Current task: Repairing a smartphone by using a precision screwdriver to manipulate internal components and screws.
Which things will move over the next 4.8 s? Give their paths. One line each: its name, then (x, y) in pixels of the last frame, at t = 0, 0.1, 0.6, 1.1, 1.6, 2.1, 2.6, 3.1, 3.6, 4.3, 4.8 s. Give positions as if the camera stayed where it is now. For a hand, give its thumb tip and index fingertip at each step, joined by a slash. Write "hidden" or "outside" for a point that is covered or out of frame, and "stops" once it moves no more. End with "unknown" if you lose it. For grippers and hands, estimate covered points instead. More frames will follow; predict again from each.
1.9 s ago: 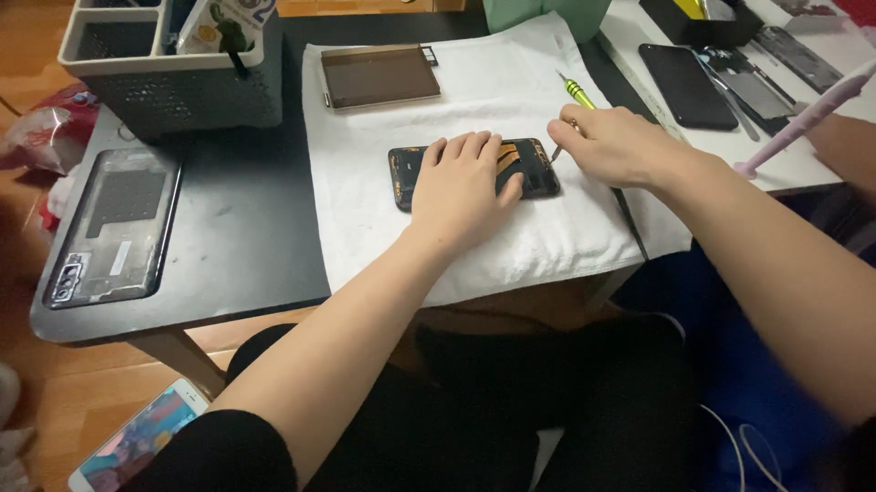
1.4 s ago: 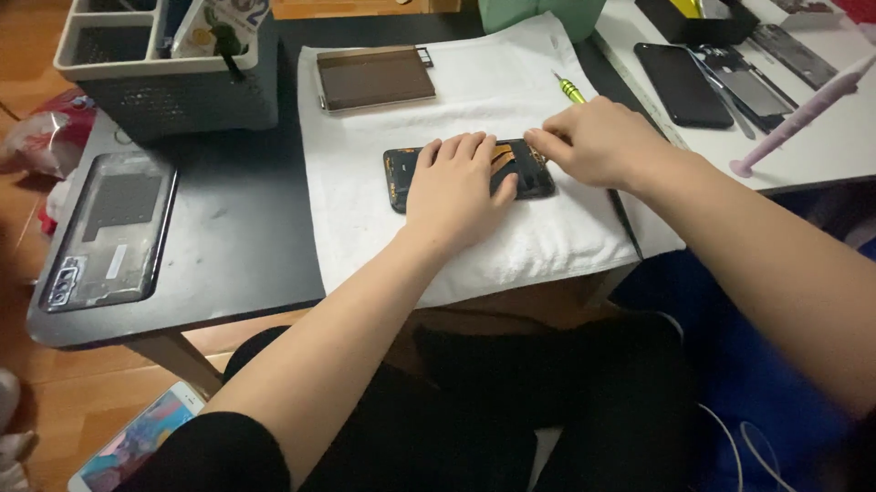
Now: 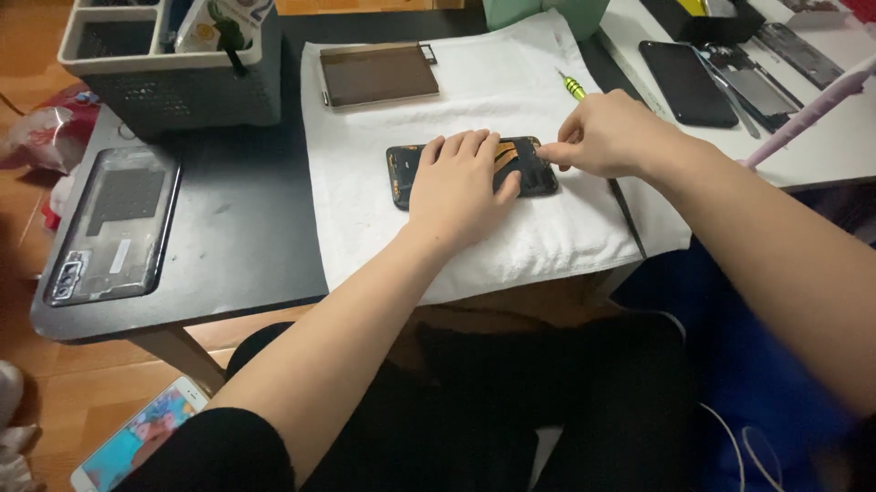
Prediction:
right hand: (538, 151)/(562, 171) (538, 154)/(567, 173) (548, 158)/(564, 149) (540, 154)/(566, 155) (560, 153)/(567, 154) (536, 153)/(569, 148) (541, 149)/(561, 153) (558, 164)/(562, 161) (535, 156)/(559, 160) (551, 162)/(554, 153) (536, 159)/(560, 161)

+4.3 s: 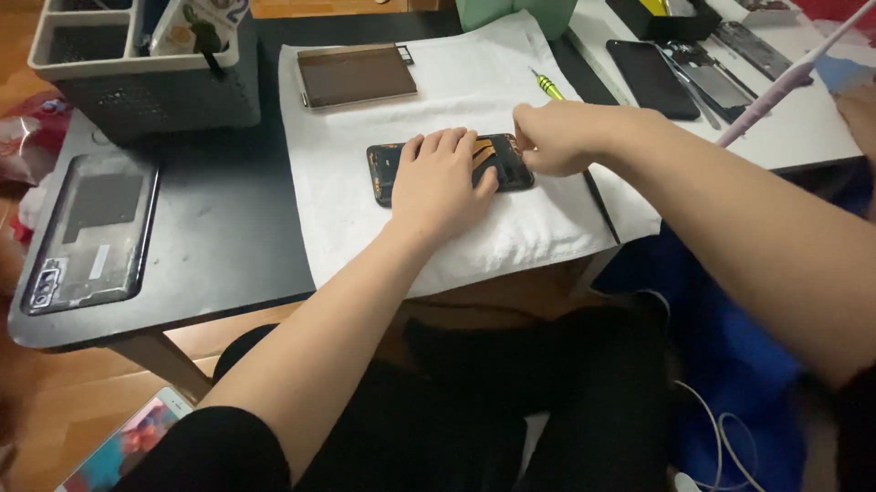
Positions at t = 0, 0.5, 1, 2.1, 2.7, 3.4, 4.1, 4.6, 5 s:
thin silver screwdriver bit: hidden hidden (537, 137) (528, 182) (526, 182) (523, 181) (529, 154) (542, 156) (539, 158)
left hand: (492, 171)/(472, 137) (491, 169)/(474, 141) (350, 89)/(364, 81) (321, 101)/(316, 90) (334, 99)/(327, 87) (343, 98)/(328, 93) (475, 144)/(462, 128) (519, 173)/(509, 153) (515, 170)/(507, 150)
right hand: (528, 155)/(531, 146) (514, 153)/(537, 155) (516, 144)/(522, 149) (516, 185)/(509, 179) (514, 185)/(506, 181) (512, 182)/(503, 179) (521, 155)/(515, 154) (543, 138)/(530, 152) (541, 140)/(528, 151)

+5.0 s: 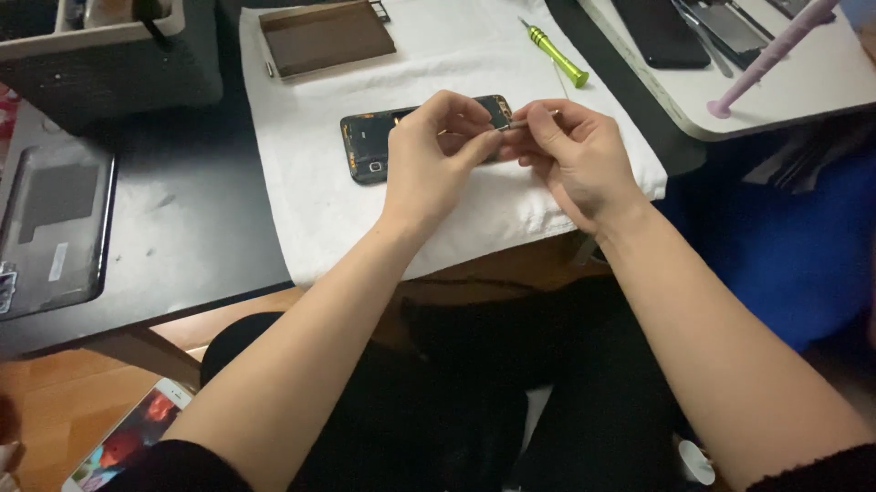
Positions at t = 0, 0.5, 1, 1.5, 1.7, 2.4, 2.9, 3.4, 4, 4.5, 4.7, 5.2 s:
thin silver screwdriver bit: (526, 122) (513, 131) (532, 117) (529, 110) (524, 111) (554, 107) (556, 108) (542, 112) (522, 120) (520, 125) stops
left hand: (499, 137)/(489, 115) (497, 141)/(485, 131) (498, 133)/(486, 128) (486, 129)/(487, 127) (476, 131)/(481, 129) (454, 172)/(467, 169) (468, 176)/(486, 164) (479, 135)/(469, 140) (484, 132)/(475, 127) (482, 135)/(472, 129) stops
right hand: (526, 100)/(513, 114) (523, 117)/(509, 127) (507, 119)/(516, 120) (509, 107)/(505, 113) (502, 108)/(503, 112) (570, 91)/(551, 101) (572, 92)/(553, 103) (554, 95)/(537, 104) (515, 113)/(509, 120) (511, 125)/(500, 126) (507, 129)/(495, 129) (506, 129)/(491, 126)

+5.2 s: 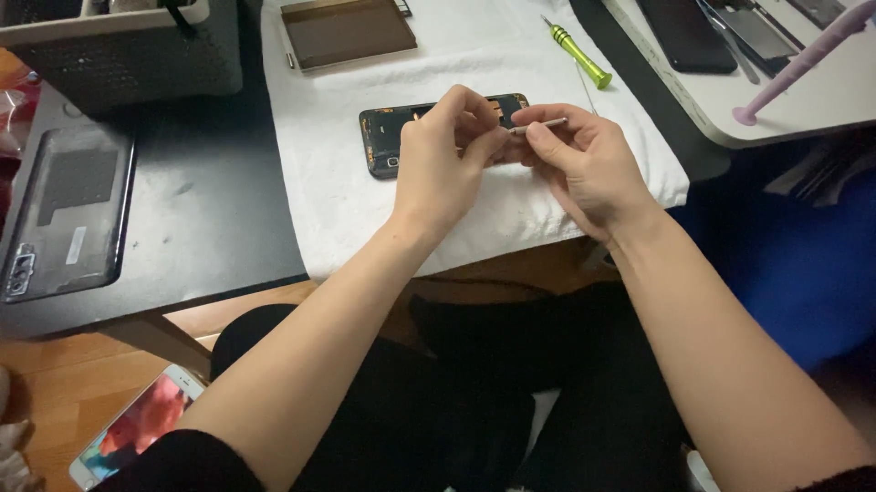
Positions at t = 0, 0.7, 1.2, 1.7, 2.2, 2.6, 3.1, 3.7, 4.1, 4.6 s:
thin silver screwdriver bit: (539, 126) (544, 122) (552, 118) (552, 118) (551, 119) (551, 120) (550, 119) (544, 125) (603, 88) (559, 119)
left hand: (501, 133)/(491, 128) (510, 133)/(492, 119) (520, 135)/(500, 130) (513, 137)/(523, 130) (509, 138)/(516, 136) (510, 139)/(514, 140) (511, 137)/(512, 140) (503, 140)/(508, 139) (481, 126)/(482, 113) (500, 142)/(454, 103)
right hand: (529, 128)/(514, 124) (535, 117)/(525, 123) (543, 112)/(536, 117) (552, 108)/(547, 113) (549, 110)/(542, 116) (549, 110)/(544, 120) (547, 112)/(540, 118) (543, 116)/(534, 116) (584, 85)/(574, 94) (547, 118)/(541, 123)

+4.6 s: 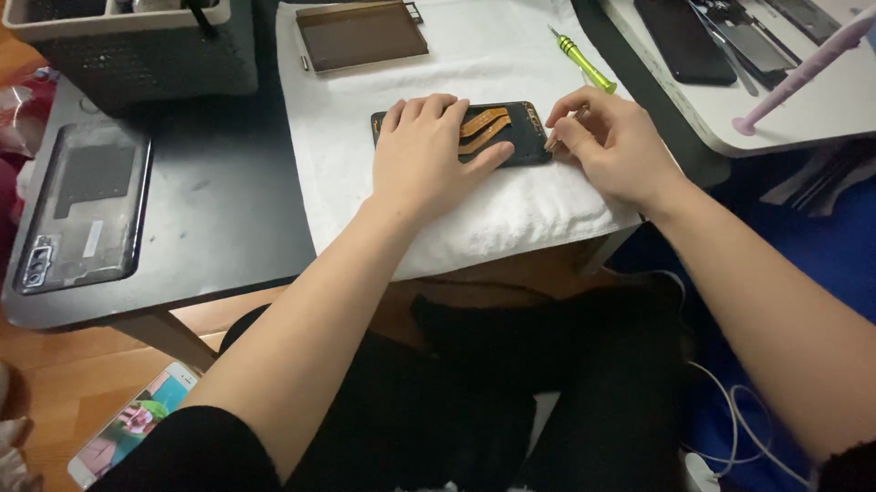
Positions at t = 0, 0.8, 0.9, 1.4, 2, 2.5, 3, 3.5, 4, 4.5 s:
thin silver screwdriver bit: (568, 124) (567, 126) (566, 127) (567, 118) (555, 139) (554, 142) (551, 144) (548, 147) (553, 147) hidden
right hand: (556, 123)/(550, 128) (552, 134)/(549, 146) (551, 135)/(549, 145) (537, 131)/(571, 152) (553, 128)/(567, 136) (545, 127)/(594, 146) (547, 141)/(571, 132) (554, 143)/(564, 142) (561, 145)/(567, 141) (544, 143)/(573, 130)

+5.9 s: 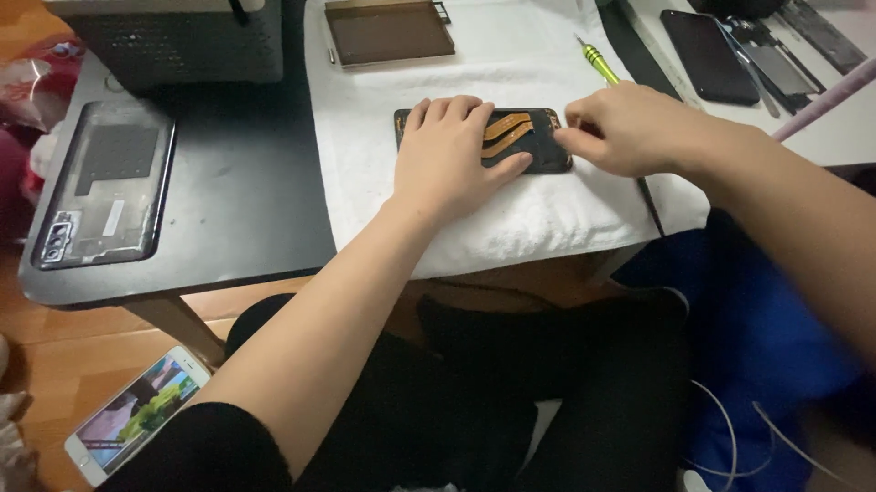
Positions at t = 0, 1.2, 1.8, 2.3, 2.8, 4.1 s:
thin silver screwdriver bit: hidden (551, 166) (573, 165) (571, 151) (556, 118) (544, 129)
left hand: (527, 154)/(492, 109) (337, 59)/(338, 46) (339, 68)/(337, 58) (385, 54)/(378, 49) (491, 135)/(501, 118) (506, 146)/(499, 123)
right hand: (558, 136)/(595, 154) (540, 150)/(566, 203) (539, 150)/(562, 199) (544, 151)/(550, 162) (555, 122)/(551, 116) (540, 106)/(526, 130)

